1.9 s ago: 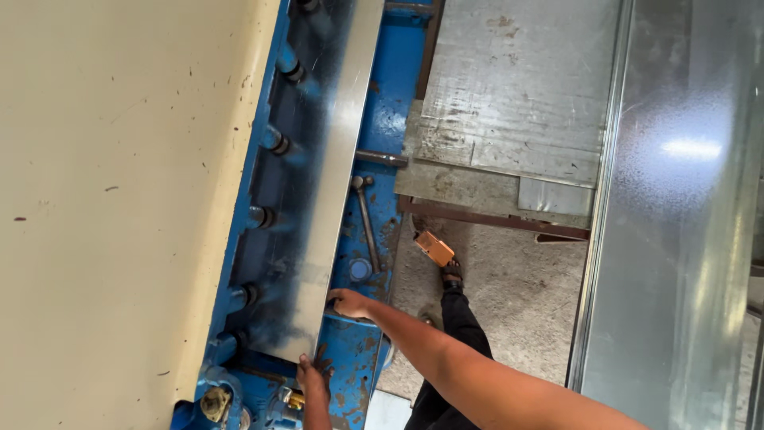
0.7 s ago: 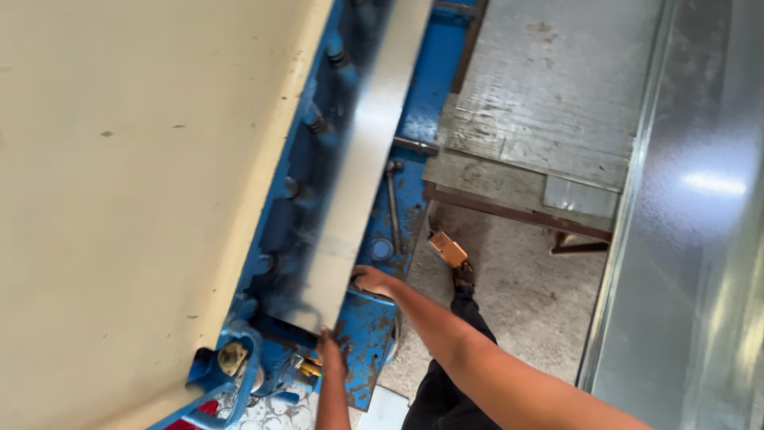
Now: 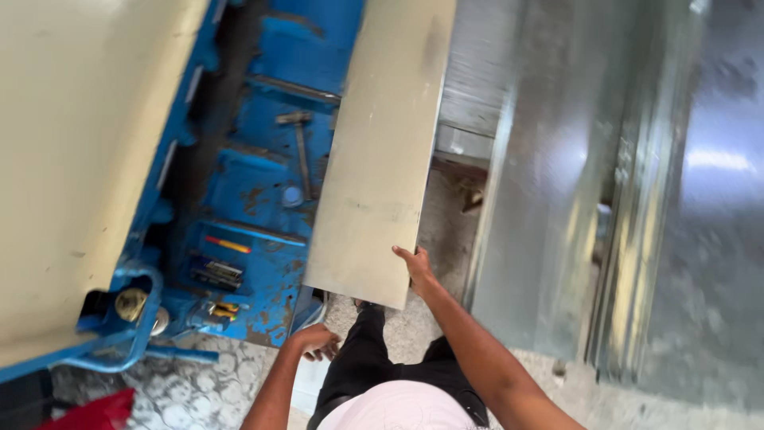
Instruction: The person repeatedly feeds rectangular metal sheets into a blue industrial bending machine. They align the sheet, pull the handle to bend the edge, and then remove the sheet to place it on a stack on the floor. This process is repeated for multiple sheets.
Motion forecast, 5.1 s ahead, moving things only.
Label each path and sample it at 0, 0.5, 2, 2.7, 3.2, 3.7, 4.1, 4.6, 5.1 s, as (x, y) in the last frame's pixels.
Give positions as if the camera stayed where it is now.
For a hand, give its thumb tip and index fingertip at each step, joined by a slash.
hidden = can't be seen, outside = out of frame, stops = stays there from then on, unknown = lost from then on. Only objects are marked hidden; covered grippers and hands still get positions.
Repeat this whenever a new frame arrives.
long galvanized metal sheet: (384, 149) (549, 167) outside stops
long galvanized metal sheet: (552, 179) (552, 179) (552, 179) (552, 179) (552, 179) (506, 222) (525, 221) (517, 219) (506, 164)
left hand: (340, 336)/(342, 345) (456, 277)/(442, 269) outside outside (545, 363)/(541, 352) (479, 326)/(464, 331) (486, 335)/(477, 331) (479, 347)/(469, 343) (450, 329)/(439, 326)
right hand: (393, 249)/(395, 245) (575, 303)/(571, 288) outside outside outside (586, 349)/(575, 341) (590, 315)/(595, 292) (590, 295)/(582, 284) (542, 274)/(541, 264)

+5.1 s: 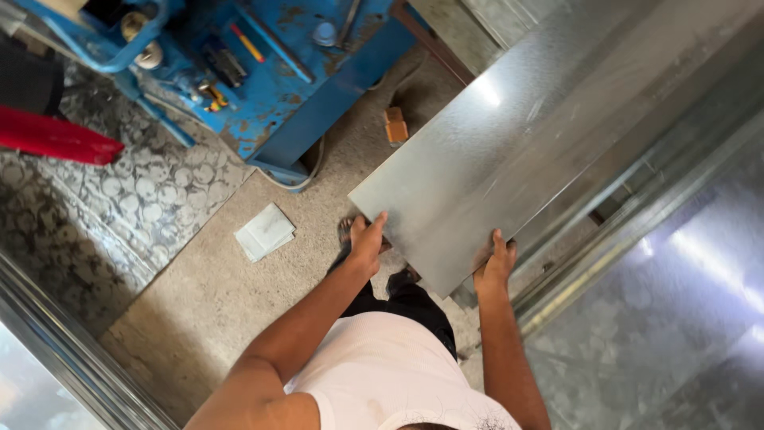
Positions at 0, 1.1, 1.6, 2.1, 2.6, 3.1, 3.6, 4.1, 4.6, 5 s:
long galvanized metal sheet: (543, 131) outside outside outside outside outside outside outside outside outside
left hand: (385, 212)/(380, 210) (277, 85)/(283, 93) (260, 66)/(270, 74) (244, 56)/(251, 61) (266, 62)/(273, 68) (255, 55)/(261, 60) (256, 57)/(262, 61) (264, 65)/(266, 67) (250, 65)/(254, 71) (245, 61)/(254, 68)
right hand: (497, 230)/(505, 228) (333, 45)/(332, 54) (324, 52)/(330, 64) (314, 35)/(318, 48) (301, 29)/(309, 37) (285, 23)/(291, 29) (287, 24)/(291, 27) (293, 27)/(301, 32) (288, 27)/(294, 32) (287, 26)/(290, 30)

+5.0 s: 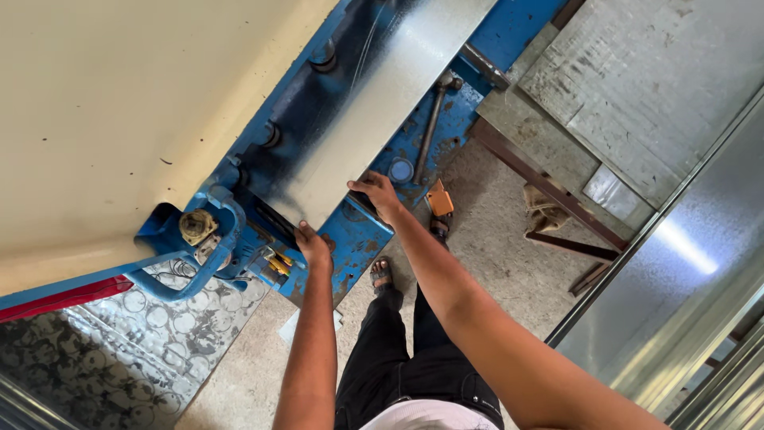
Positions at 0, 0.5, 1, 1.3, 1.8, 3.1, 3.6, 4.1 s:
long galvanized metal sheet: (364, 107) (365, 107) (384, 82) (386, 77) (391, 75) outside outside outside
left hand: (302, 220)/(310, 221) (301, 221)/(305, 219) (300, 219)/(295, 219) (302, 221)/(303, 217) (305, 223)/(312, 220) (641, 341)/(625, 323) outside/(720, 413) outside
right hand: (351, 184)/(351, 182) (350, 184)/(350, 181) (348, 185)/(351, 184) (348, 186)/(352, 185) (351, 185)/(354, 184) outside/(695, 411) outside outside

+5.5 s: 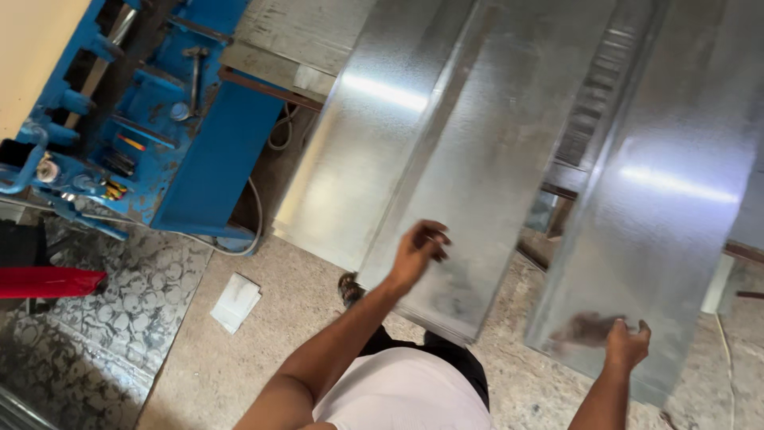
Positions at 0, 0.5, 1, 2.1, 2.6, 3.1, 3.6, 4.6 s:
galvanized metal sheet with printed logo: (370, 131) (370, 131) (370, 131) (380, 128) (359, 130) (334, 126) (284, 107) (255, 90)
left hand: (439, 242)/(443, 234) (303, 217)/(303, 212) (297, 203)/(288, 192) (290, 214)/(294, 210) (257, 193)/(259, 184) (202, 140)/(221, 149) (159, 182)/(170, 189) (170, 168)/(174, 179)
right hand: (621, 321)/(646, 323) (427, 233)/(439, 220) (348, 205)/(357, 190) (290, 185)/(309, 173) (316, 165)/(334, 153) (290, 130)/(304, 133) (241, 139)/(252, 137) (228, 125)/(233, 136)

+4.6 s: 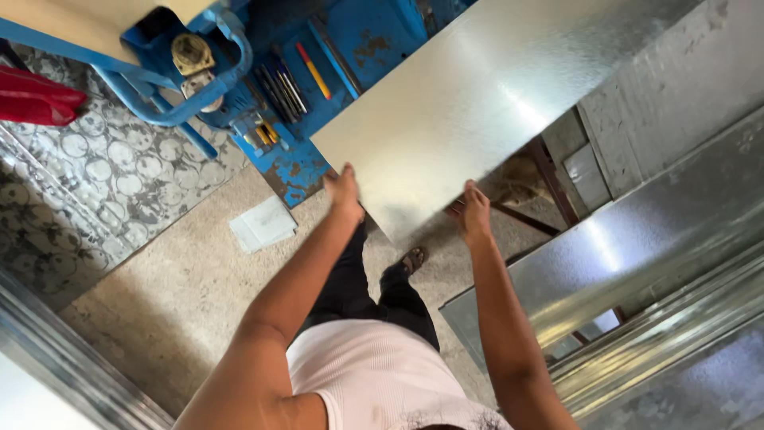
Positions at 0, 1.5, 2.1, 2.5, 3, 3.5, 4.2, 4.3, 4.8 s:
galvanized metal sheet with printed logo: (489, 102) (350, 26) outside outside outside outside outside outside outside
left hand: (349, 165)/(333, 165) (280, 75)/(283, 83) (304, 94)/(307, 103) (298, 93)/(302, 98) (300, 94)/(304, 99) (300, 96)/(298, 93) (285, 93)/(294, 101) (287, 93)/(295, 102) (291, 86)/(297, 95)
right hand: (469, 181)/(455, 183) (391, 73)/(392, 79) (370, 76)/(368, 83) (370, 71)/(367, 75) (370, 72)/(368, 74) (365, 78)/(367, 85) (357, 76)/(358, 87) stops

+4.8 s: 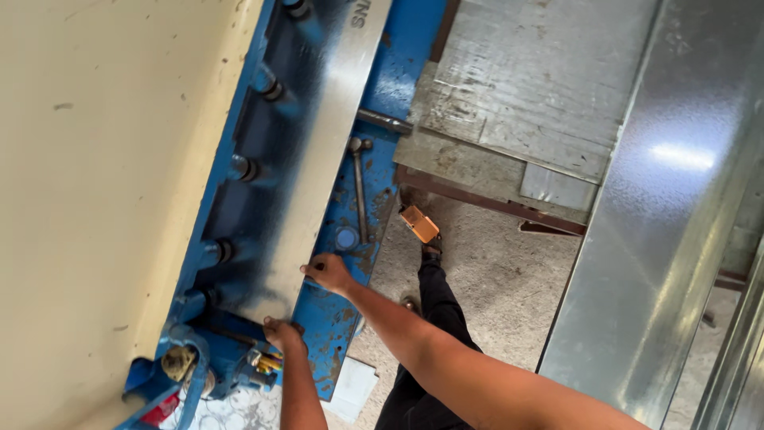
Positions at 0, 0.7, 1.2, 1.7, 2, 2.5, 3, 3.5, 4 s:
galvanized metal sheet with printed logo: (304, 161) (305, 152) (302, 155) (401, 180) (536, 200) outside outside outside outside
left hand: (264, 314)/(275, 313) (263, 315)/(276, 315) (266, 315)/(275, 312) (395, 346)/(399, 337) (468, 391)/(468, 382) (561, 388)/(551, 379) outside outside outside
right hand: (302, 269)/(312, 273) (301, 269)/(312, 273) (302, 267)/(314, 271) (404, 304)/(406, 296) (488, 337)/(485, 327) outside outside outside outside

